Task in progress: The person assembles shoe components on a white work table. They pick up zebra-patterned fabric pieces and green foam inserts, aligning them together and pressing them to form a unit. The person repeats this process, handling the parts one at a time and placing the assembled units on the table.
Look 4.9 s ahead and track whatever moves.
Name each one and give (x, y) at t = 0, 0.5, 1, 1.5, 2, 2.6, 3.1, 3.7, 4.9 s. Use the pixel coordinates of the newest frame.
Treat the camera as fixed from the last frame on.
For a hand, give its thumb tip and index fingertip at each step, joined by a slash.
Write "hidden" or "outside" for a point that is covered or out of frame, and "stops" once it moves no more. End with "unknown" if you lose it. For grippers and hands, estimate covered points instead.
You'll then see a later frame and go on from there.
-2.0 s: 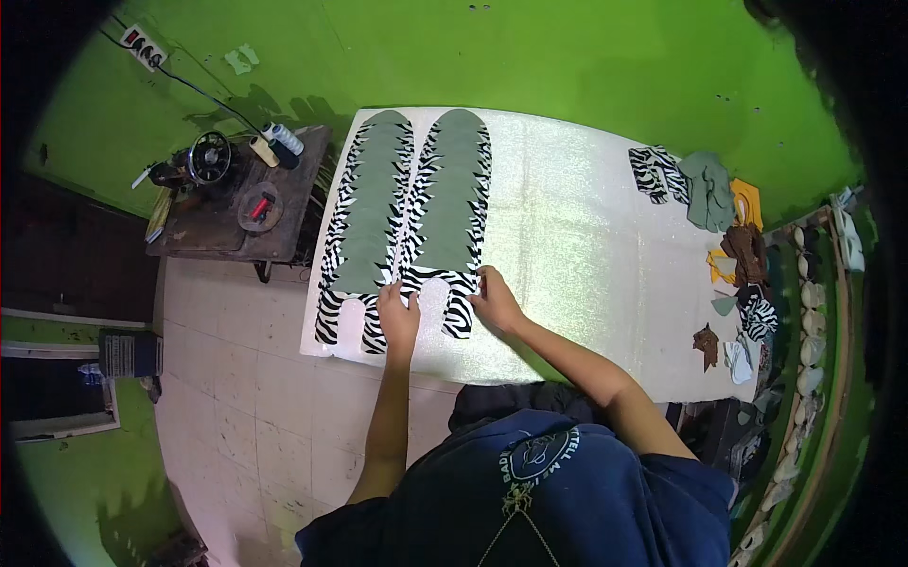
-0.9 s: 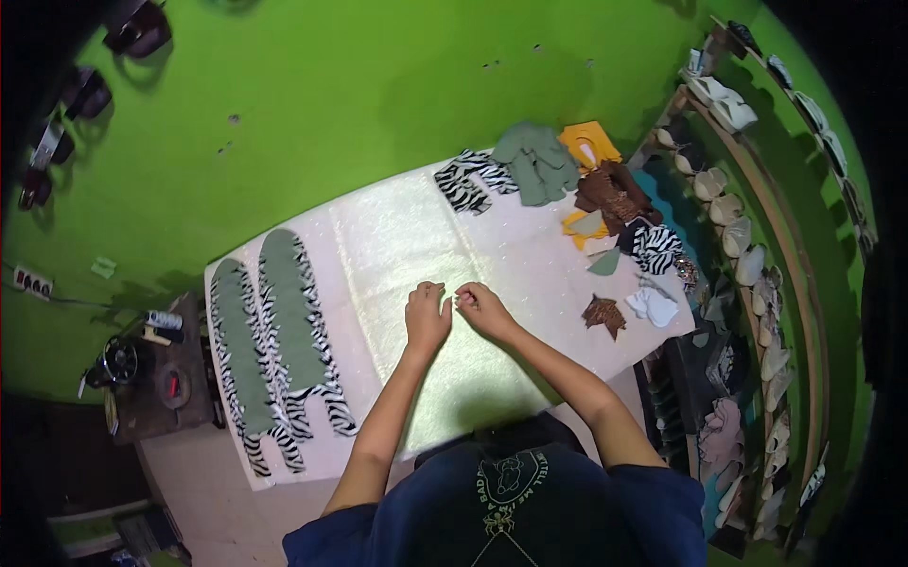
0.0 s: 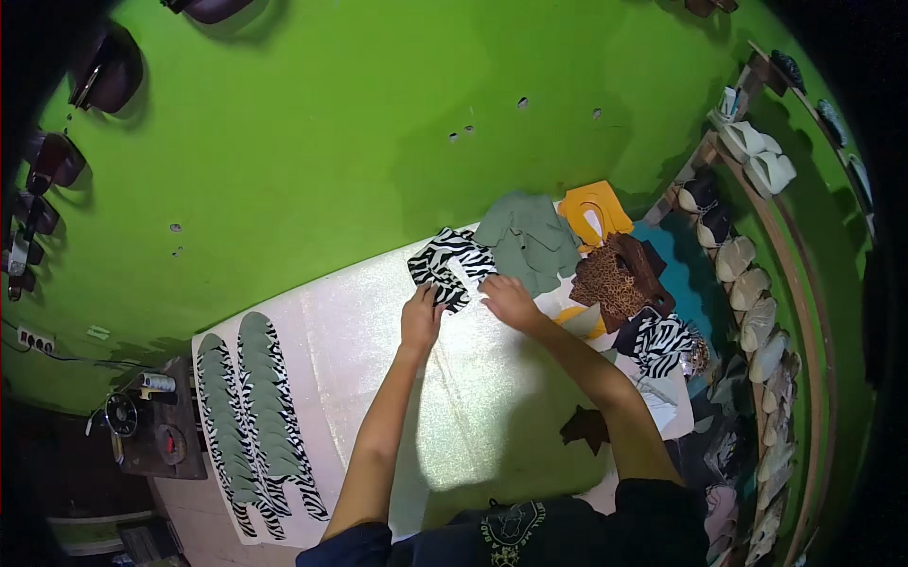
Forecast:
zebra-patterned U-shaped fabric piece: (451, 255) (448, 254) (449, 250) (508, 407) (516, 412) stops
green semicircular insert: (597, 369) (597, 369) (597, 369) (597, 369) (597, 369) (599, 358) (599, 357) (596, 353) (566, 400)
left hand: (442, 307)/(435, 286) (444, 305)/(438, 288) (424, 311)/(427, 285) (478, 463)/(487, 447) (517, 424)/(524, 409) (554, 376)/(571, 357) (559, 376)/(568, 356) (565, 350)/(563, 345) (525, 404)/(527, 376)
right hand: (486, 303)/(481, 291) (480, 283)/(471, 263) (486, 281)/(479, 268) (520, 459)/(518, 451) (550, 416)/(555, 406) (562, 375)/(573, 369) (564, 371)/(574, 365) (583, 365)/(584, 364) (582, 408)/(581, 403)

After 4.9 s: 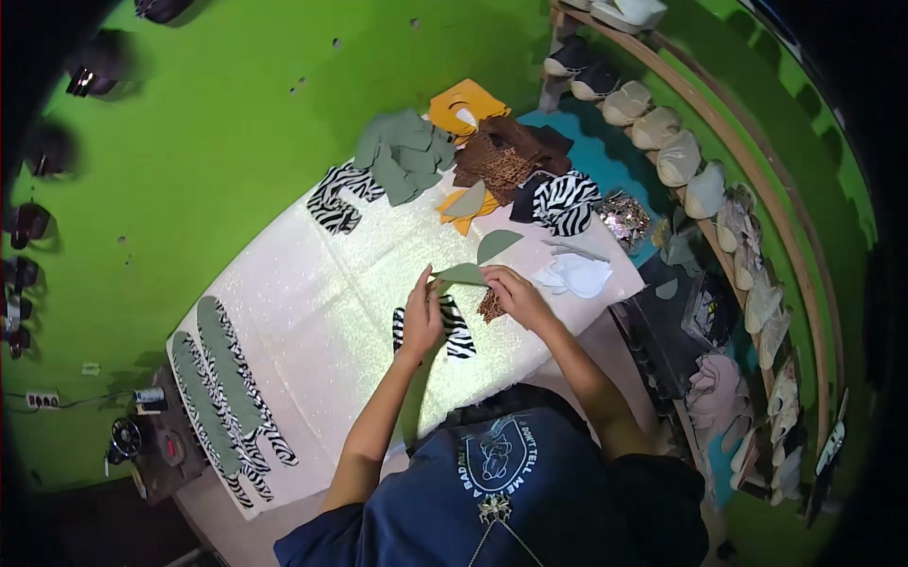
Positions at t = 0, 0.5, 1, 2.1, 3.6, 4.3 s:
green semicircular insert: (460, 274) (425, 293) (418, 295) stops
left hand: (433, 294)/(426, 267) (403, 306)/(405, 292) (401, 306)/(397, 296) (399, 307)/(396, 302) (420, 317)/(419, 306) (421, 327)/(429, 310)
right hand: (492, 284)/(490, 279) (457, 299)/(453, 293) (455, 301)/(442, 296) (461, 299)/(439, 291) (448, 311)/(437, 298) (454, 302)/(451, 294)

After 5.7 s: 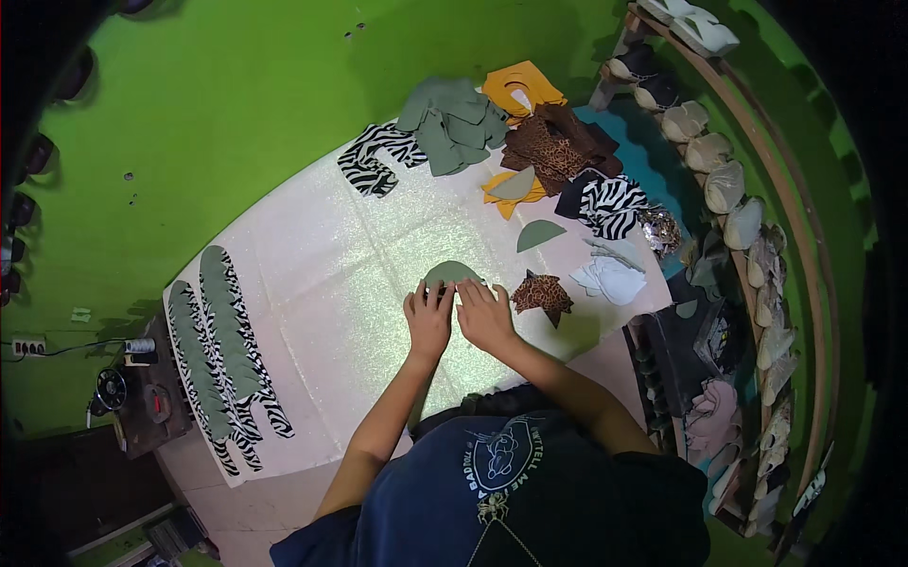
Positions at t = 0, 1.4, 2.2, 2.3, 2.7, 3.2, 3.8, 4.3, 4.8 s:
zebra-patterned U-shaped fabric piece: (454, 288) (454, 288) (458, 292) (458, 292) (456, 297) (416, 331) (313, 407) (267, 426) (259, 411)
green semicircular insert: (451, 272) (451, 272) (451, 275) (450, 275) (451, 279) (412, 311) (307, 388) (262, 408) (255, 393)
left hand: (448, 305)/(450, 282) (453, 296)/(445, 267) (439, 311)/(416, 284) (436, 318)/(410, 293) (436, 324)/(418, 309) (399, 353)/(394, 344) (317, 419)/(311, 411) (276, 432)/(270, 426) (264, 418)/(257, 411)
right hand: (462, 308)/(462, 284) (458, 301)/(456, 269) (479, 311)/(486, 282) (481, 315)/(494, 284) (480, 326)/(493, 288) (454, 336)/(459, 317) (354, 384)/(360, 380) (302, 405)/(308, 399) (296, 393)/(300, 387)

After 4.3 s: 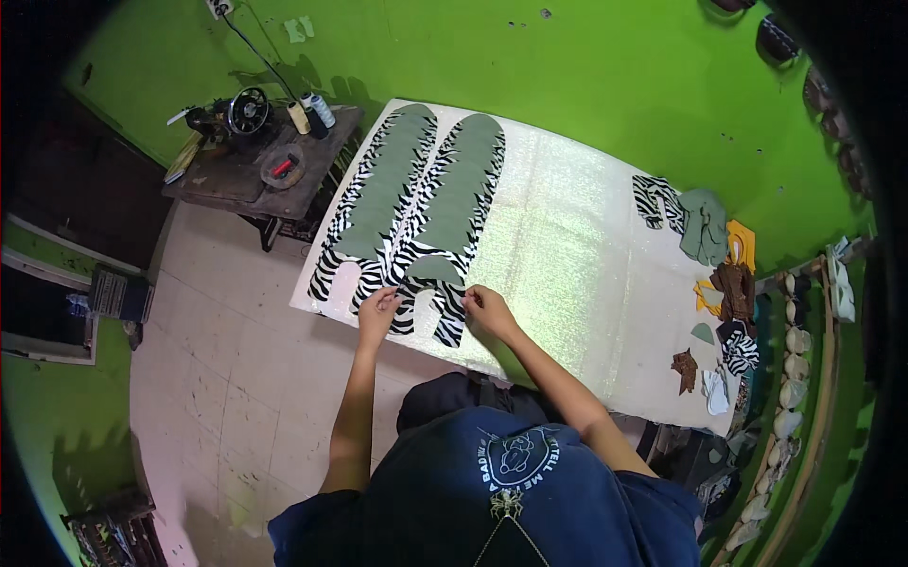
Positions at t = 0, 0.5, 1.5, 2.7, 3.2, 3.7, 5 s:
zebra-patterned U-shaped fabric piece: (428, 286) (425, 269) (430, 265) (438, 264) stops
green semicircular insert: (433, 268) (433, 251) (437, 249) stops
left hand: (401, 299)/(395, 288) (399, 277)/(394, 266) (399, 272)/(395, 263) (561, 311)/(562, 303) (609, 302)/(609, 296) (636, 232)/(633, 220) (627, 217)/(628, 203)
right hand: (463, 299)/(467, 299) (456, 285)/(459, 284) (461, 280)/(465, 278) (572, 314)/(573, 315) (621, 317)/(620, 319) (639, 298)/(637, 298) (658, 230)/(656, 221)

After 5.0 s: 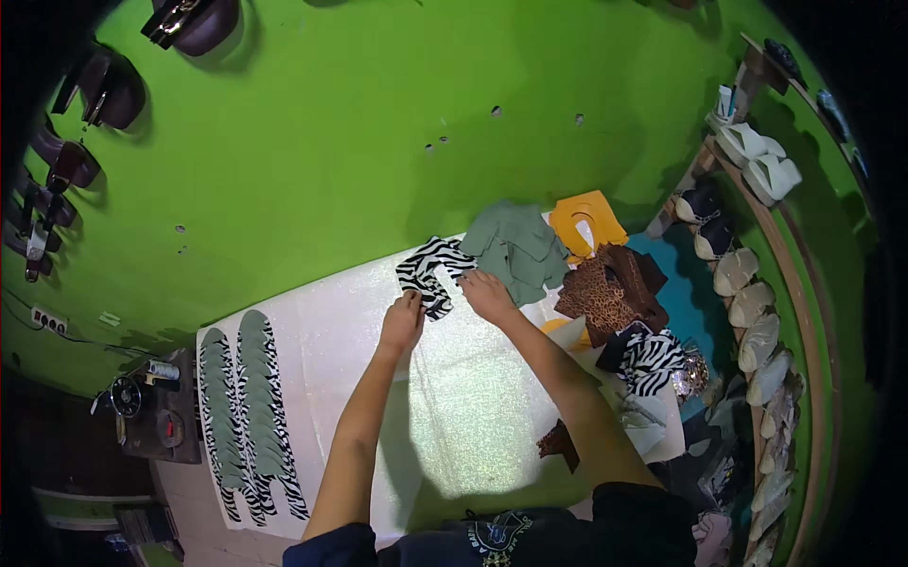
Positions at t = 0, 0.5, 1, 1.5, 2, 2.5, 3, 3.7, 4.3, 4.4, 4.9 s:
zebra-patterned U-shaped fabric piece: (434, 262) (429, 260) (423, 260) (488, 404) (502, 431) stops
green semicircular insert: (574, 384) (574, 384) (574, 384) (574, 384) (573, 378) (564, 380) (489, 385) (483, 377) stops
left hand: (423, 310)/(417, 294) (423, 317)/(417, 294) (407, 314)/(404, 289) (459, 456)/(465, 437) (496, 413)/(507, 395) (510, 400)/(516, 384) (473, 384)/(468, 379) (460, 380)/(461, 378) stops
right hand: (469, 292)/(462, 283) (460, 287)/(452, 274) (456, 279)/(447, 265) (512, 448)/(509, 440) (563, 387)/(557, 374) (571, 378)/(563, 371) (498, 387)/(497, 373) (500, 378)/(503, 368) stops

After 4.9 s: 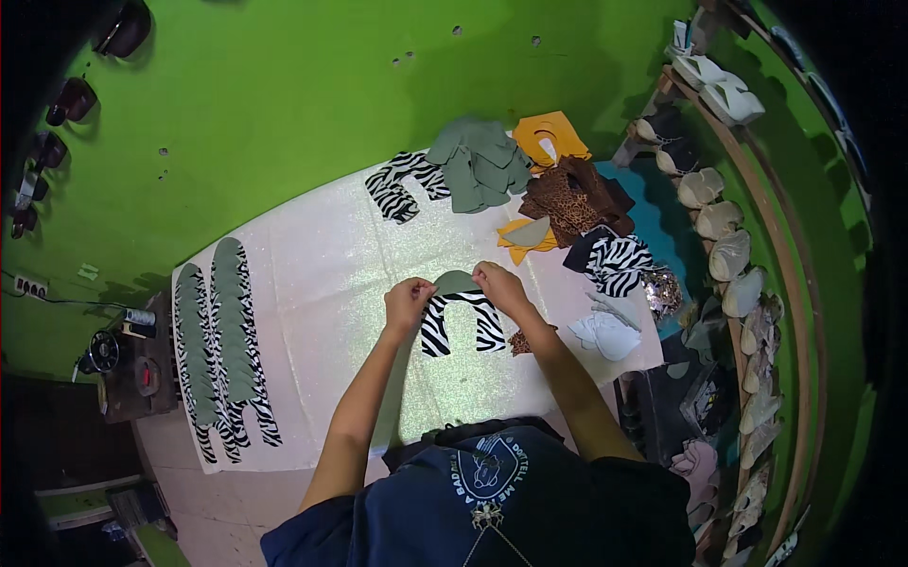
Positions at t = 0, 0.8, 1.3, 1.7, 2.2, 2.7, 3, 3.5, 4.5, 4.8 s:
zebra-patterned U-shaped fabric piece: (460, 298) (460, 298) (460, 298) (460, 298) (460, 298) (460, 298) (460, 298) (460, 298) (445, 307) (430, 327)
green semicircular insert: (454, 282) (453, 281) (452, 281) (455, 282) (455, 282) (455, 282) (455, 282) (455, 282) (446, 284) (440, 296)
left hand: (432, 288)/(429, 288) (432, 289)/(428, 285) (438, 296)/(440, 285) (449, 316)/(448, 294) (449, 318)/(446, 295) (450, 316)/(446, 293) (450, 316)/(445, 293) (450, 316)/(446, 292) (442, 319)/(440, 293) (428, 339)/(408, 309)
right hand: (475, 278)/(478, 276) (474, 281)/(477, 278) (465, 295)/(465, 282) (456, 316)/(453, 293) (456, 315)/(462, 291) (458, 312)/(467, 288) (455, 312)/(464, 289) (454, 314)/(456, 293) (467, 315)/(478, 287) (462, 333)/(482, 299)

